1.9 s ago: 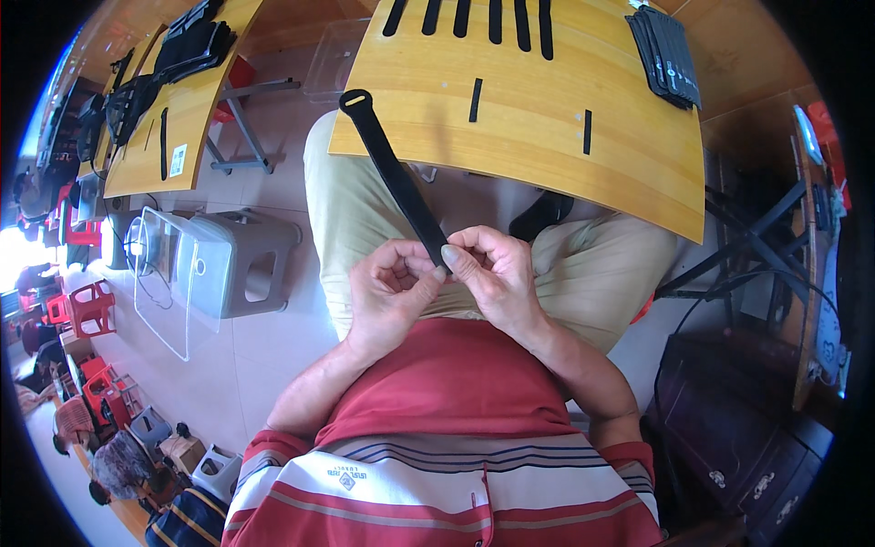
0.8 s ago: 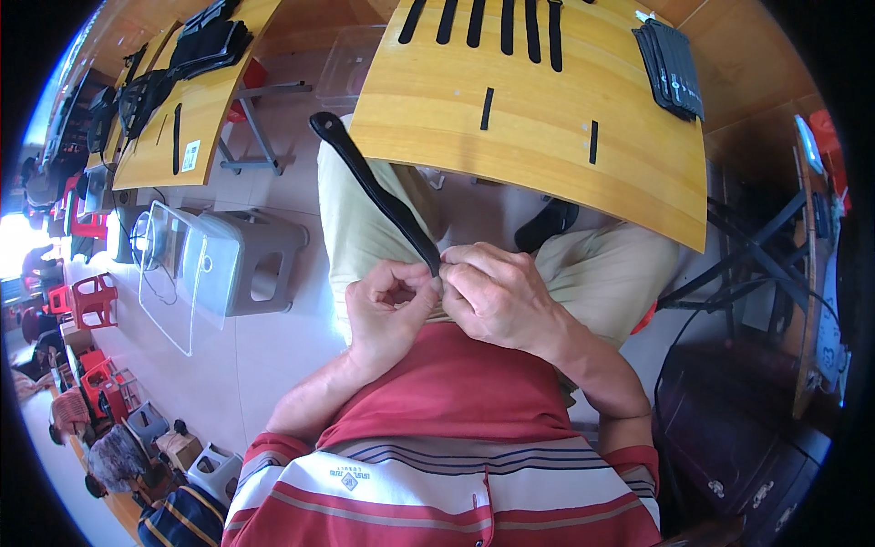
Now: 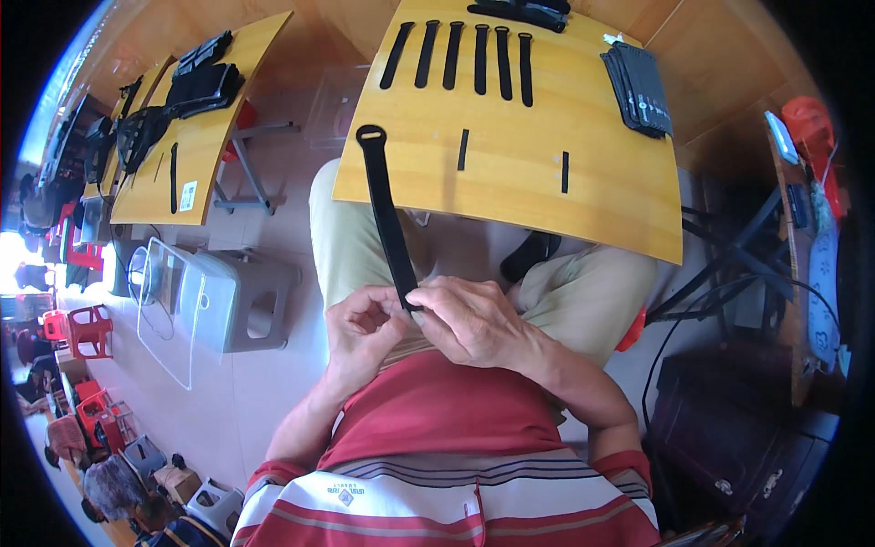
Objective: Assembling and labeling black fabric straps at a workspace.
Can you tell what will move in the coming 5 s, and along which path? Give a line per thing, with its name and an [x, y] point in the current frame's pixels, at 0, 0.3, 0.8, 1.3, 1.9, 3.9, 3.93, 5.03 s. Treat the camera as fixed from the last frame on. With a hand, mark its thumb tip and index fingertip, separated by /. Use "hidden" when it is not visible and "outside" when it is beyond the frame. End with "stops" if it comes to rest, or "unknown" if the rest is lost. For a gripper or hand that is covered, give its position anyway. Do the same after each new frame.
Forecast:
black hook-and-loop strap stack: [386, 219] [384, 231] [389, 236] [422, 240] [427, 231] [437, 252] [438, 251] [431, 183]
left hand: [399, 319]/[401, 299] [417, 322]/[413, 308] [418, 322]/[412, 314] [416, 335]/[423, 312] [427, 330]/[425, 322] [423, 336]/[422, 331] [424, 336]/[422, 331] [449, 287]/[463, 260]
right hand: [425, 316]/[421, 301] [434, 323]/[433, 301] [445, 315]/[445, 307] [427, 328]/[432, 301] [431, 330]/[432, 315] [553, 100]/[556, 91] [553, 100]/[555, 91] [467, 246]/[463, 233]

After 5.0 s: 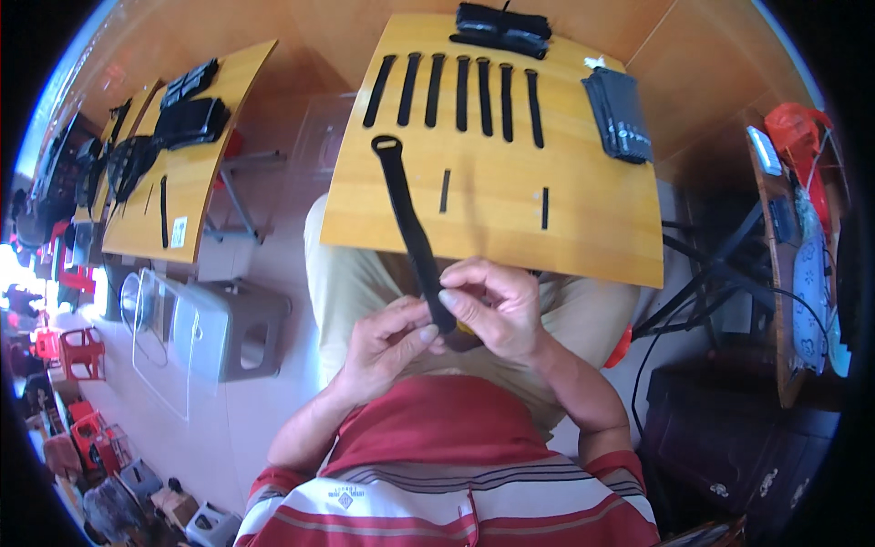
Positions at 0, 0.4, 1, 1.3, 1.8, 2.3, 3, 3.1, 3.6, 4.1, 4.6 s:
black hook-and-loop strap stack: [413, 235] [395, 250] [397, 259] [386, 264] [376, 274] [375, 270] [376, 270] [377, 270] [374, 266] [365, 266] [364, 261]
left hand: [432, 332]/[445, 307] [420, 345]/[426, 326] [419, 349]/[421, 337] [419, 347]/[417, 328] [420, 345]/[413, 323] [417, 338]/[409, 318] [426, 342]/[414, 317] [426, 343]/[414, 317] [425, 346]/[414, 322] [413, 339]/[403, 324] [417, 341]/[405, 327]
right hand: [448, 296]/[444, 284] [435, 309]/[430, 297] [435, 308]/[428, 295] [431, 310]/[424, 298] [426, 311]/[419, 300] [420, 311]/[420, 304] [425, 310]/[426, 306] [425, 312]/[427, 307] [423, 312]/[424, 308] [424, 330]/[425, 317] [437, 335]/[428, 325]

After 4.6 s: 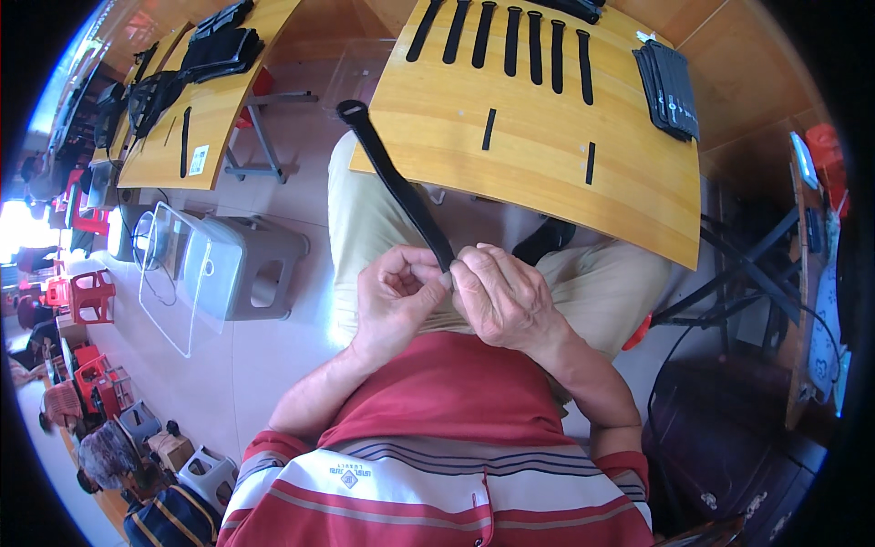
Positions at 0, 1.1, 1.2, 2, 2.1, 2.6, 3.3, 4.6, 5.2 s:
black hook-and-loop strap stack: [399, 187] [431, 212] [430, 210] [418, 227] [423, 234] [453, 266] [489, 247] [437, 257] [447, 249]
left hand: [447, 281]/[435, 264] [438, 317]/[434, 315] [439, 317]/[435, 315] [444, 314]/[438, 317] [442, 323]/[434, 325] [438, 352]/[433, 348] [448, 321]/[461, 303] [403, 310]/[413, 309] [417, 304]/[423, 301]
right hand: [469, 276]/[463, 263] [450, 332]/[454, 319] [448, 335]/[454, 318] [467, 313]/[469, 306] [484, 305]/[486, 297] [483, 305]/[491, 281] [448, 336]/[456, 319] [649, 97]/[645, 100] [615, 115]/[617, 110]

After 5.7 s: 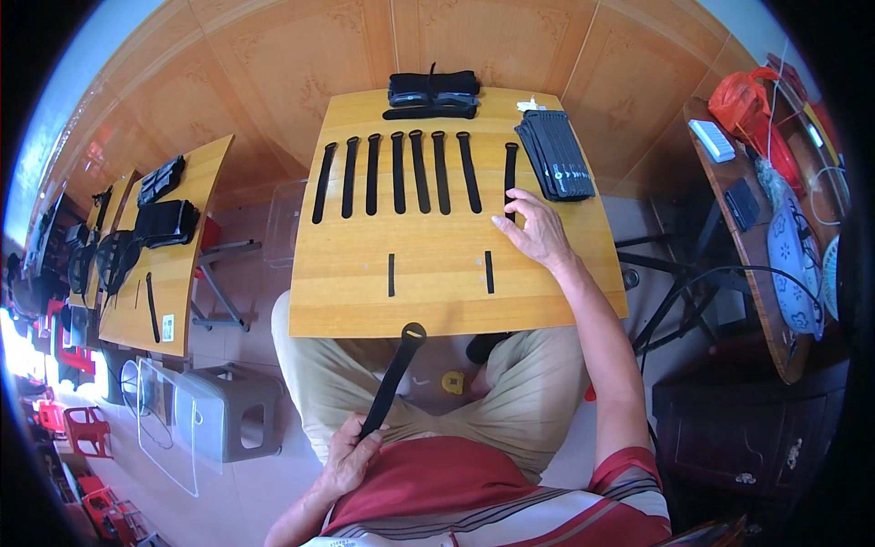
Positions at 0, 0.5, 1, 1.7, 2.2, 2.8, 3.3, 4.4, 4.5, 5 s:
black hook-and-loop strap stack: [390, 383] [388, 379] [403, 349] [376, 342] [375, 356] [376, 355] [356, 349] [359, 343] [364, 339] [372, 334]
left hand: [377, 434]/[381, 428] [379, 432]/[385, 427] [380, 406]/[405, 397] [403, 415]/[420, 400] [395, 430]/[420, 410] [400, 431]/[418, 406] [391, 416]/[397, 395] [391, 422]/[389, 404] [390, 420]/[389, 404] [397, 415]/[403, 411]
right hand: [503, 218]/[510, 208] [503, 204]/[508, 196] [460, 292]/[459, 275] [400, 391]/[401, 373] [394, 390]/[396, 371] [394, 386]/[395, 366] [396, 400]/[398, 386] [392, 400]/[401, 404] [392, 400]/[401, 404] [399, 392]/[406, 396]

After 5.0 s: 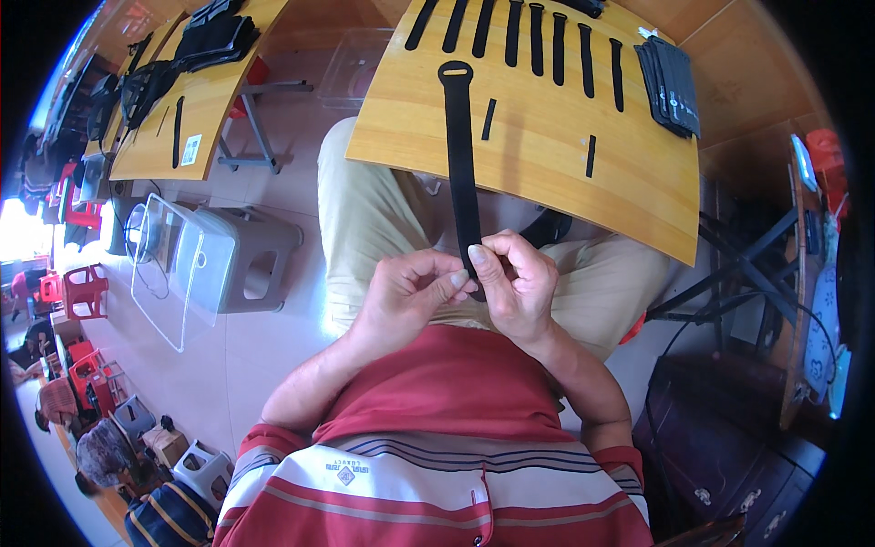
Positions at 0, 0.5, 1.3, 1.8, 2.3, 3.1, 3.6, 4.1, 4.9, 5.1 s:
black hook-and-loop strap stack: [461, 171] [465, 173] [445, 191] [398, 195] [385, 208] [410, 200] [414, 235] [402, 248] [283, 290] [307, 255]
black hook-and-loop strap: hidden hidden hidden hidden hidden hidden hidden hidden [764, 263] [731, 225]
left hand: [461, 277]/[467, 275] [463, 279]/[467, 281] [457, 285]/[459, 285] [440, 288]/[438, 284] [443, 297]/[438, 290] [424, 310]/[421, 303] [420, 316]/[413, 320] [417, 313]/[408, 321] [260, 318]/[279, 330] [279, 312]/[296, 324]
right hand: [476, 248]/[480, 255] [477, 251]/[481, 258] [464, 253]/[468, 261] [459, 284]/[454, 259] [473, 282]/[468, 273] [442, 303]/[441, 297] [439, 319]/[442, 308] [433, 308]/[439, 300] [775, 290]/[773, 274] [752, 296]/[747, 281]

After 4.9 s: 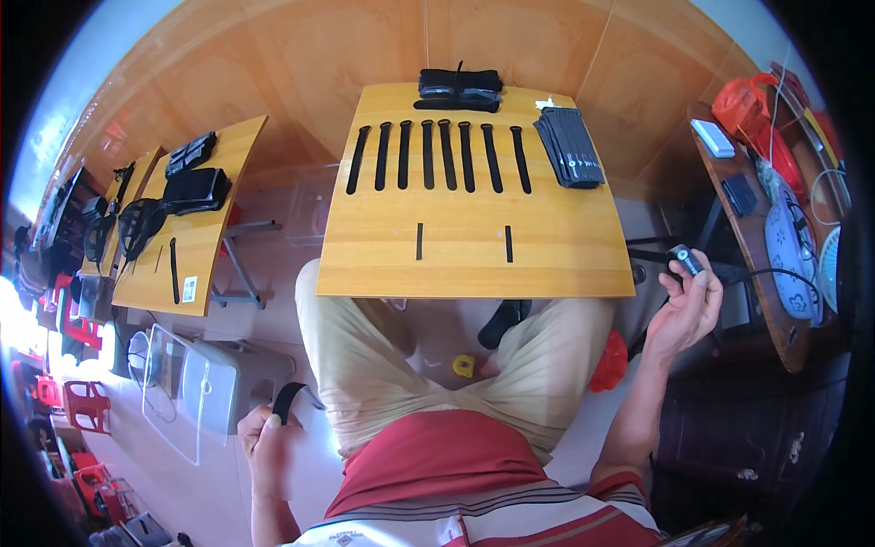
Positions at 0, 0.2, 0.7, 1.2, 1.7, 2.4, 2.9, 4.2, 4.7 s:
black hook-and-loop strap stack: [286, 399] [300, 371] [309, 383] [316, 370] [308, 358] [306, 357] [311, 350] [434, 317] [460, 272]
black hook-and-loop strap: [684, 258] [636, 247] [521, 322] [452, 340] [404, 332] [343, 258] [329, 260] [345, 242] [345, 242]
left hand: [271, 420]/[286, 431] [284, 413]/[299, 424] [306, 411]/[310, 417] [312, 401]/[317, 409] [306, 393]/[312, 401] [306, 388]/[312, 395] [315, 382]/[318, 387] [386, 316]/[380, 309] [411, 275]/[411, 275]
right hand: [703, 274]/[697, 262] [677, 292]/[670, 284] [563, 329]/[559, 323] [498, 345]/[494, 341] [448, 335]/[443, 333] [370, 306]/[367, 300] [358, 322]/[358, 309] [502, 322]/[494, 317] [527, 267]/[521, 265]

